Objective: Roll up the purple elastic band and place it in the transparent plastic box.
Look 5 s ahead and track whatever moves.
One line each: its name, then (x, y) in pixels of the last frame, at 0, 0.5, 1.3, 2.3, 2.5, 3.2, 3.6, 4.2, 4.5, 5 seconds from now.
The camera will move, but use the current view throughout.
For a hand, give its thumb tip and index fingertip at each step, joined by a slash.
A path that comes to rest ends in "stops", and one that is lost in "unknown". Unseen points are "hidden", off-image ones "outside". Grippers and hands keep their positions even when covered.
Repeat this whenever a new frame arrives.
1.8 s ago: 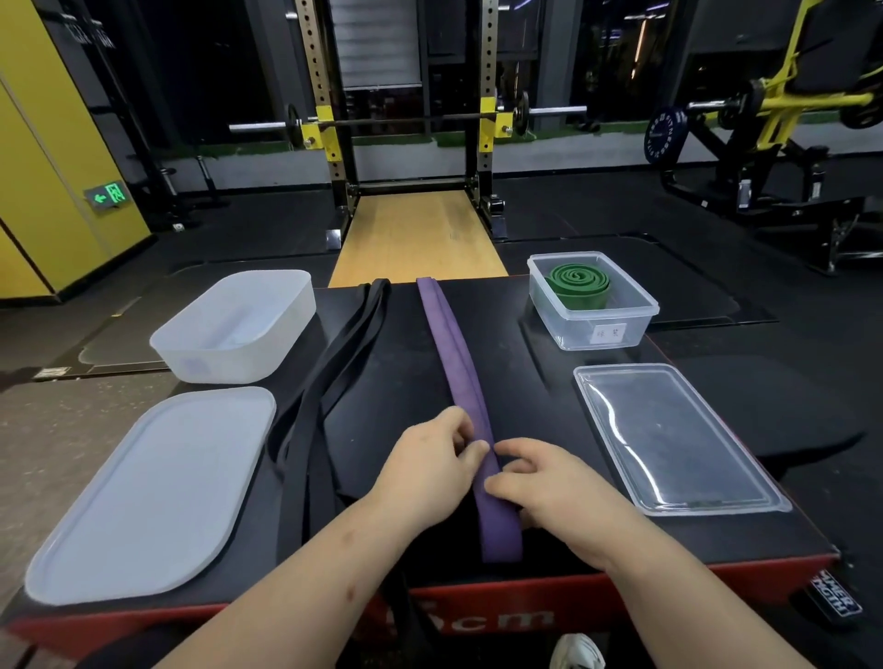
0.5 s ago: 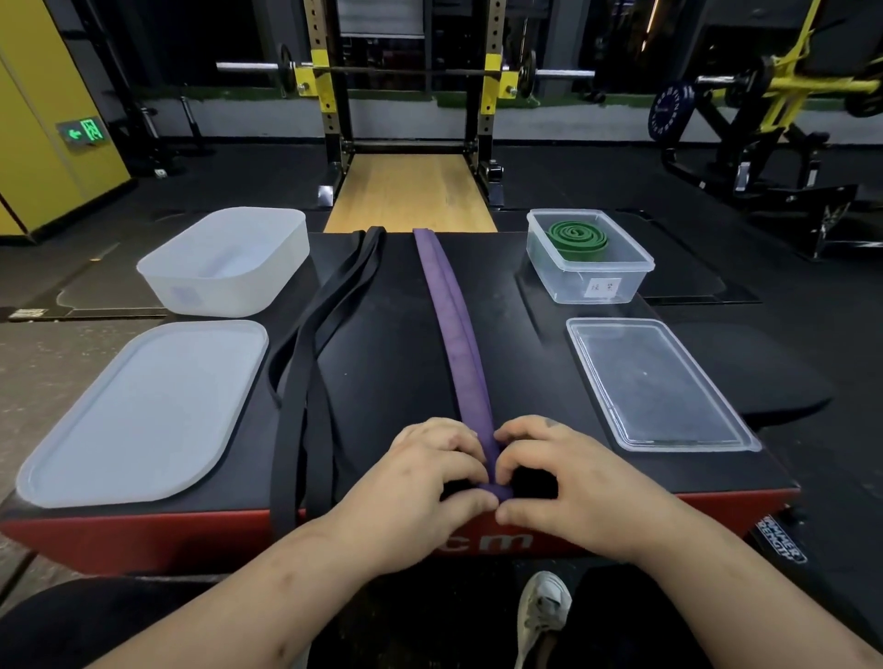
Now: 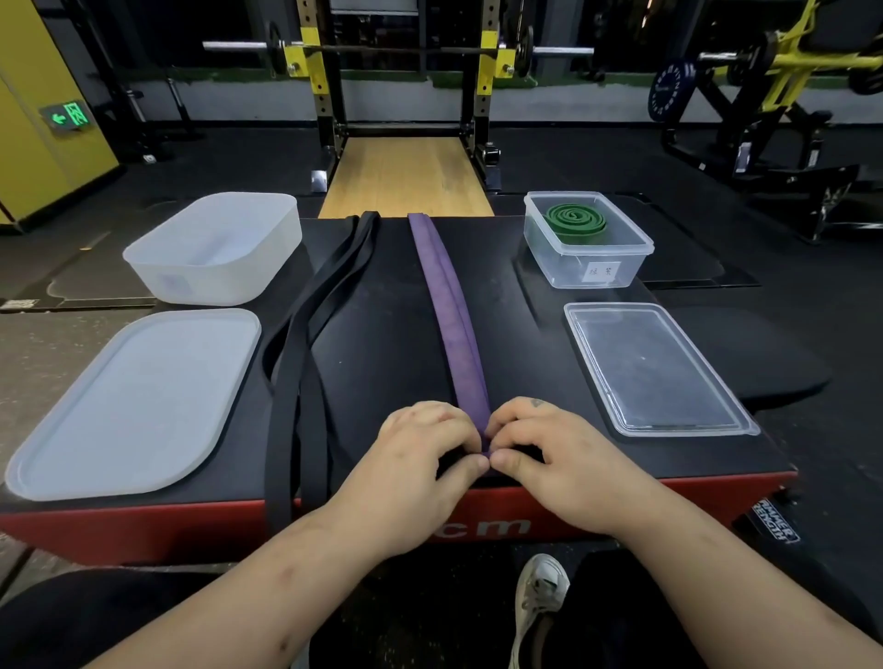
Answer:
purple elastic band: (459, 342) (460, 342) (457, 335) (454, 327) stops
left hand: (490, 456)/(483, 458) (498, 478)/(489, 454) (482, 456)/(485, 432) (473, 422)/(468, 405) (476, 451)/(469, 401) (474, 440)/(467, 393) (474, 430)/(465, 386) (465, 434)/(469, 390) (466, 431)/(468, 386) (475, 449)/(473, 391)
right hand: (489, 457)/(488, 466) (489, 444)/(481, 454) (488, 455)/(480, 426) (475, 435)/(463, 408) (477, 436)/(464, 417) (476, 427)/(466, 406) (476, 432)/(465, 401) (466, 448)/(461, 404) (467, 443)/(460, 394) (474, 450)/(463, 403)

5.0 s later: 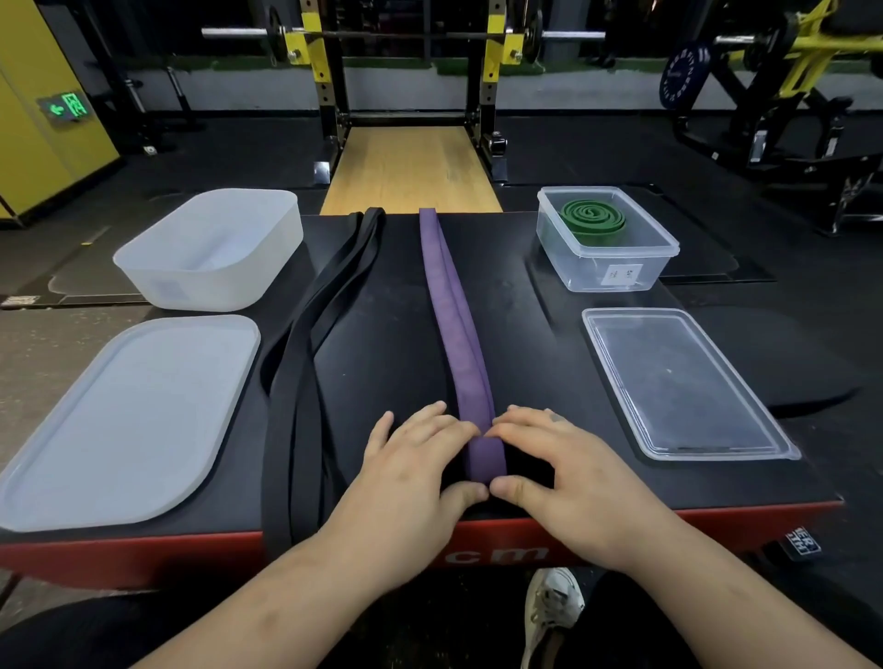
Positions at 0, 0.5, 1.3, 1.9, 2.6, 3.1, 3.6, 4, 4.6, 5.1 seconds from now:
left hand: (491, 477)/(489, 412) (499, 483)/(496, 417) (495, 478)/(484, 405) (486, 468)/(488, 411) (488, 468)/(482, 409) (489, 481)/(484, 409) (492, 458)/(475, 400) (489, 460)/(475, 402) (489, 453)/(476, 403) (494, 484)/(479, 404)
right hand: (489, 476)/(477, 423) (498, 468)/(483, 425) (492, 470)/(482, 427) (487, 475)/(480, 425) (492, 484)/(483, 418) (494, 475)/(481, 412) (487, 468)/(478, 409) (490, 479)/(482, 404) (488, 476)/(480, 404) (491, 472)/(477, 422)

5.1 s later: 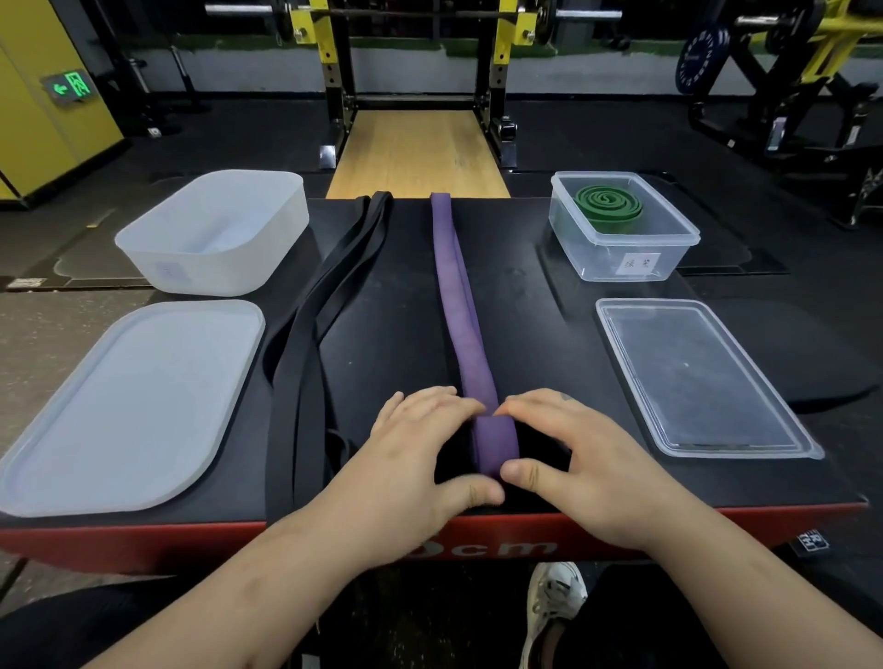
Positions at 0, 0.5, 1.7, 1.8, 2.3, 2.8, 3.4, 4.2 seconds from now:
left hand: (505, 479)/(490, 395) (496, 448)/(485, 398) (507, 458)/(486, 385) (499, 446)/(482, 384) (493, 458)/(480, 380) (498, 467)/(480, 382) (500, 472)/(482, 371) (495, 463)/(479, 369)
right hand: (502, 466)/(488, 414) (496, 472)/(489, 403) (501, 453)/(491, 396) (498, 467)/(494, 380) (495, 456)/(491, 398) (494, 448)/(488, 412) (501, 436)/(490, 415) (497, 437)/(489, 404)

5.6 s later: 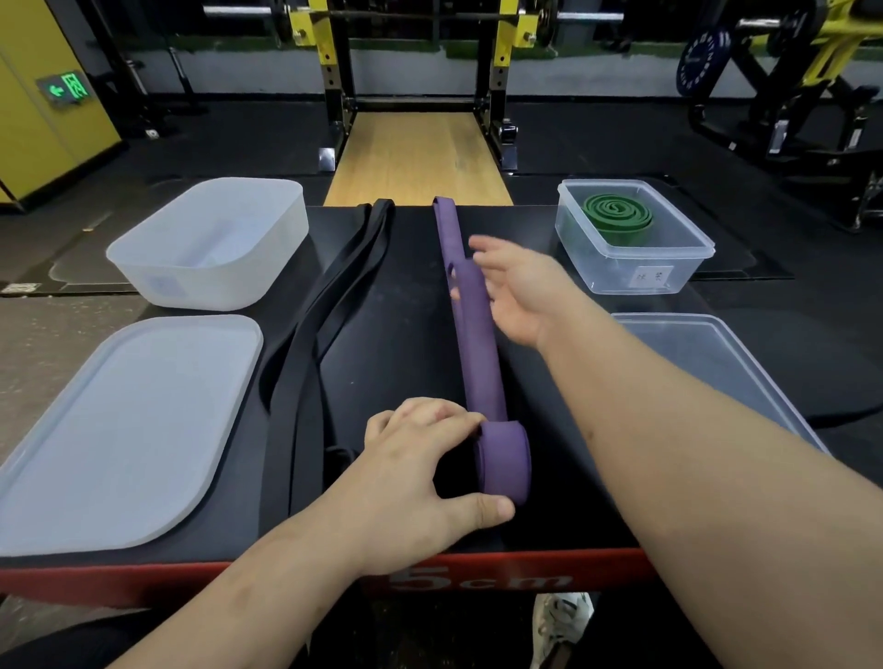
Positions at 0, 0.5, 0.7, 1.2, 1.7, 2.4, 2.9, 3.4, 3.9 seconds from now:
left hand: (517, 499)/(492, 402) (517, 493)/(493, 401) (516, 492)/(493, 401) (517, 486)/(492, 406) (520, 478)/(498, 418) (510, 503)/(499, 395) (512, 517)/(499, 402) (514, 529)/(494, 393) (518, 519)/(489, 412)
right hand: (474, 260)/(465, 244) (467, 252)/(445, 219) (471, 269)/(459, 244) (489, 347)/(472, 317) (497, 518)/(494, 396) (500, 511)/(493, 403) (506, 534)/(498, 395) (509, 509)/(497, 404) (508, 522)/(497, 407)

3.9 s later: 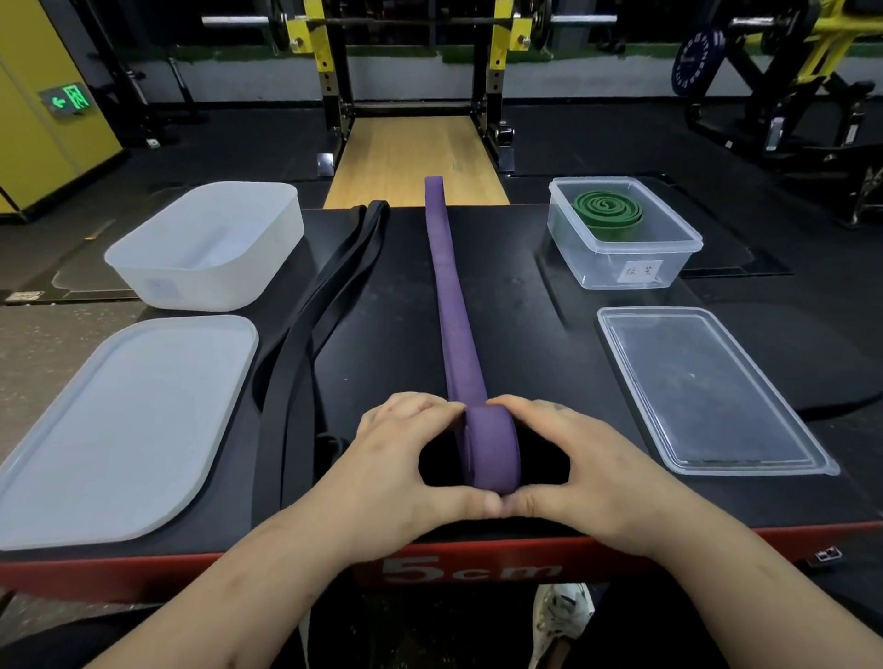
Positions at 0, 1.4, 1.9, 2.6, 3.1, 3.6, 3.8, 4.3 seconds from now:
left hand: (503, 507)/(476, 404) (485, 514)/(471, 395) (484, 519)/(468, 386) (488, 534)/(474, 387) (490, 514)/(472, 396) (493, 488)/(460, 371) (496, 502)/(470, 379) (485, 504)/(462, 391)
right hand: (495, 510)/(484, 399) (492, 465)/(475, 411) (487, 491)/(479, 397) (494, 490)/(479, 401) (493, 517)/(474, 400) (487, 517)/(479, 379) (486, 513)/(471, 390) (490, 536)/(473, 386)

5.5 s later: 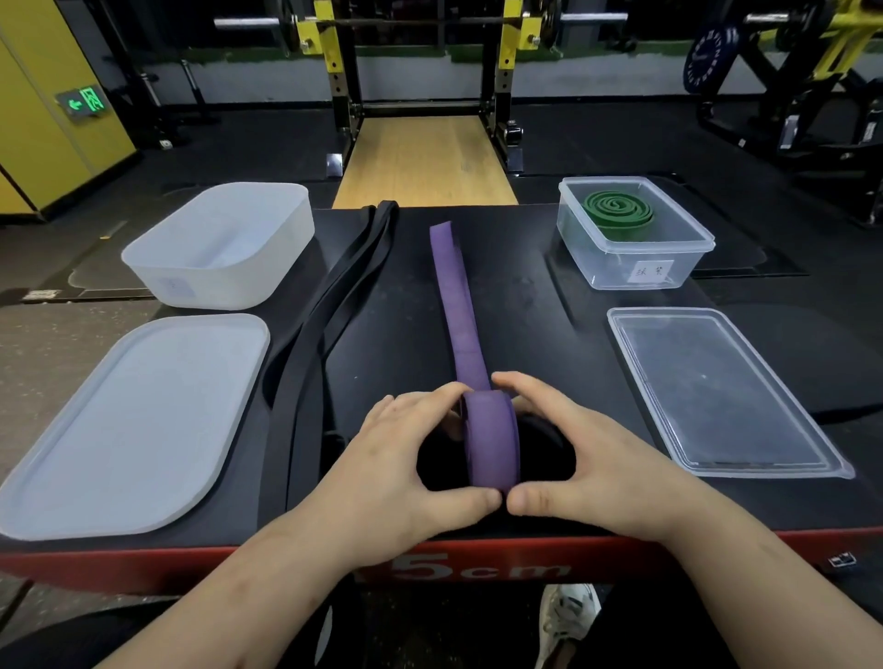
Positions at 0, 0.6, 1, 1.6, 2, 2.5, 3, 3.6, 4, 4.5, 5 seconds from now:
purple elastic band: (472, 370) (472, 373) (474, 371) (472, 381) (475, 388) (479, 396) (480, 398) (479, 388) stops
left hand: (497, 500)/(487, 392) (502, 497)/(484, 379) (504, 503)/(485, 370) (506, 516)/(477, 378) (503, 514)/(496, 402) (502, 511)/(476, 381) (499, 522)/(481, 378) (502, 496)/(474, 368) (507, 499)/(486, 377) (502, 508)/(486, 376) (508, 496)/(502, 392)
right hand: (503, 509)/(489, 382) (500, 513)/(489, 377) (499, 484)/(487, 382) (503, 504)/(487, 388) (503, 527)/(485, 383) (497, 489)/(483, 398) (503, 502)/(487, 390) (494, 493)/(485, 381) (504, 504)/(493, 381) (508, 494)/(494, 380) (497, 525)/(489, 376)

